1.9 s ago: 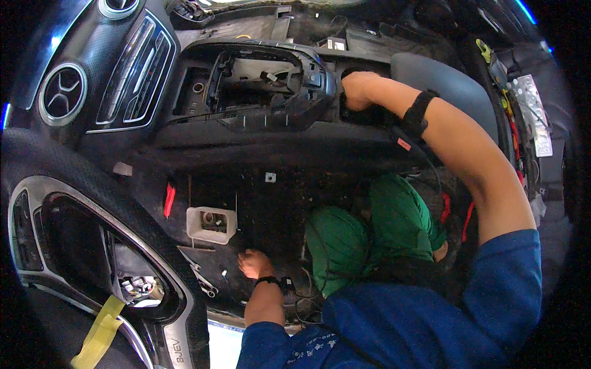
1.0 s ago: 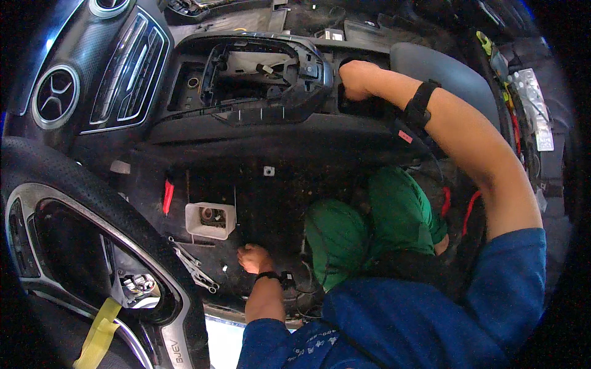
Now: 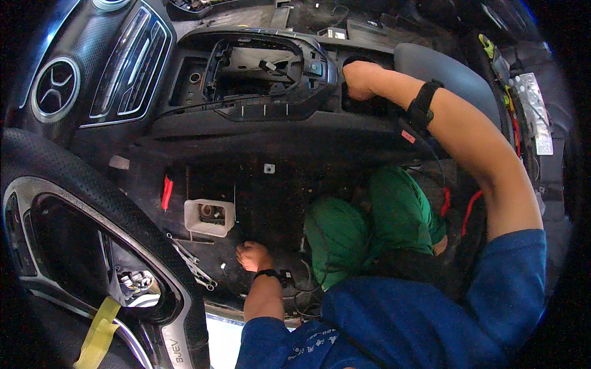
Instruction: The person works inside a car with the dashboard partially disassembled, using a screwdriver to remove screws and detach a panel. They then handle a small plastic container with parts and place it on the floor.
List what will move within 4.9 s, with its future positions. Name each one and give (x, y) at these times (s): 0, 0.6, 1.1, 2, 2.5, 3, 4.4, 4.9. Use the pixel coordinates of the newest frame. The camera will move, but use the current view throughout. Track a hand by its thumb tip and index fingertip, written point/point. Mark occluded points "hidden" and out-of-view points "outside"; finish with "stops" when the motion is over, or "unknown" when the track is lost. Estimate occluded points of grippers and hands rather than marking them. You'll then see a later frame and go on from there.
metal T-handle socket wrench: (192, 239) (192, 239) (192, 239) (192, 239) (192, 240) (191, 244) (358, 192) (355, 3)
left hand: (246, 245)/(245, 248) (241, 245)/(238, 246) (245, 246)/(244, 248) (247, 239)/(244, 244) (200, 234)/(202, 243) (191, 255)/(195, 257) (347, 311)/(371, 320) (292, 225)/(282, 208)
right hand: (353, 94)/(353, 86) (349, 97)/(353, 91) (352, 98)/(351, 96) (352, 92)/(355, 90) (345, 106)/(346, 105) (337, 110)/(337, 103) (402, 253)/(398, 230) (376, 29)/(372, 37)

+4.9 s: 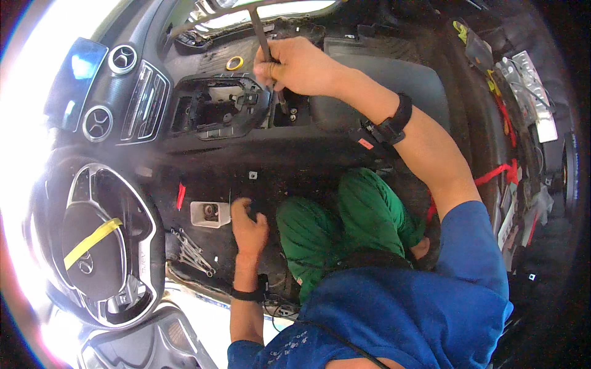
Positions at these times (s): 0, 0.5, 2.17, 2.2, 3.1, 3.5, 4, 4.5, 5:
metal T-handle socket wrench: (264, 44) (268, 69) (271, 68) (275, 67) (285, 56) (286, 63) (283, 68) (281, 69) (276, 77)
left hand: (256, 216)/(248, 201) (268, 233)/(258, 227) (264, 235)/(242, 236) (263, 235)/(242, 236) (270, 227)/(253, 231) (272, 228)/(253, 231) (273, 229)/(253, 232) (268, 226)/(250, 234) (260, 223)/(261, 228)
right hand: (255, 69)/(264, 72) (270, 92)/(275, 91) (270, 93)/(279, 80) (271, 92)/(281, 79) (287, 80)/(293, 73) (290, 80)/(287, 73) (280, 81)/(283, 75) (278, 88)/(277, 84) (270, 97)/(272, 91)

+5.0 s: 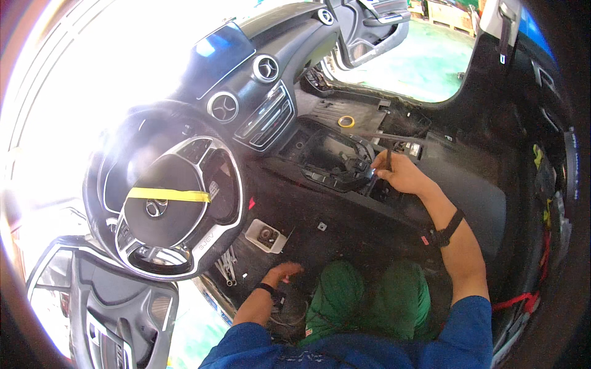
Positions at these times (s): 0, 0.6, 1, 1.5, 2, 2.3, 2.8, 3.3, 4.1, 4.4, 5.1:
metal T-handle socket wrench: (389, 157) (371, 149) (376, 156) (383, 142) (380, 138) (377, 155) (377, 154) (381, 140) (376, 144) (366, 145) (371, 144)
left hand: (303, 268)/(300, 272) (400, 150)/(376, 107) (385, 136)/(368, 108) (373, 148)/(356, 114) (396, 132)/(341, 117) (388, 120)/(349, 129) (382, 138)/(368, 117) (383, 142)/(372, 130) (356, 156)/(349, 156) (352, 161)/(346, 159) (265, 182)/(255, 171)
right hand: (376, 170)/(378, 166) (373, 181)/(375, 178) (368, 176)/(374, 172) (375, 176)/(379, 171) (371, 173)/(373, 166) (374, 178)/(383, 172) (374, 177)/(383, 173) (373, 176)/(380, 171) (375, 171)/(381, 166) (375, 167)/(374, 143) (373, 130)/(376, 126)

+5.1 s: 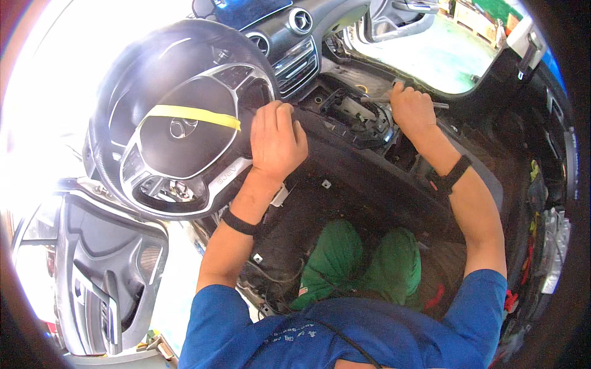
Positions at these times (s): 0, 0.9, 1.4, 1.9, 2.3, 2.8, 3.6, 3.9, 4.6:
metal T-handle socket wrench: (395, 109) (395, 114) (404, 127) (413, 122) (414, 123) (411, 124) (416, 116) (421, 104) (392, 100)
left hand: (297, 121)/(291, 107) (287, 119)/(277, 101) (282, 117)/(277, 103) (281, 116)/(274, 101) (280, 114)/(273, 100) (280, 116)/(273, 101) (280, 116)/(276, 103) (281, 117)/(278, 104) (265, 112)/(261, 100)
right hand: (399, 97)/(402, 95) (391, 117)/(408, 117) (402, 114)/(405, 107) (408, 104)/(413, 96) (413, 107)/(416, 103) (408, 107)/(414, 111) (417, 85)/(415, 83) (412, 89)/(416, 90) (387, 117)/(388, 115)

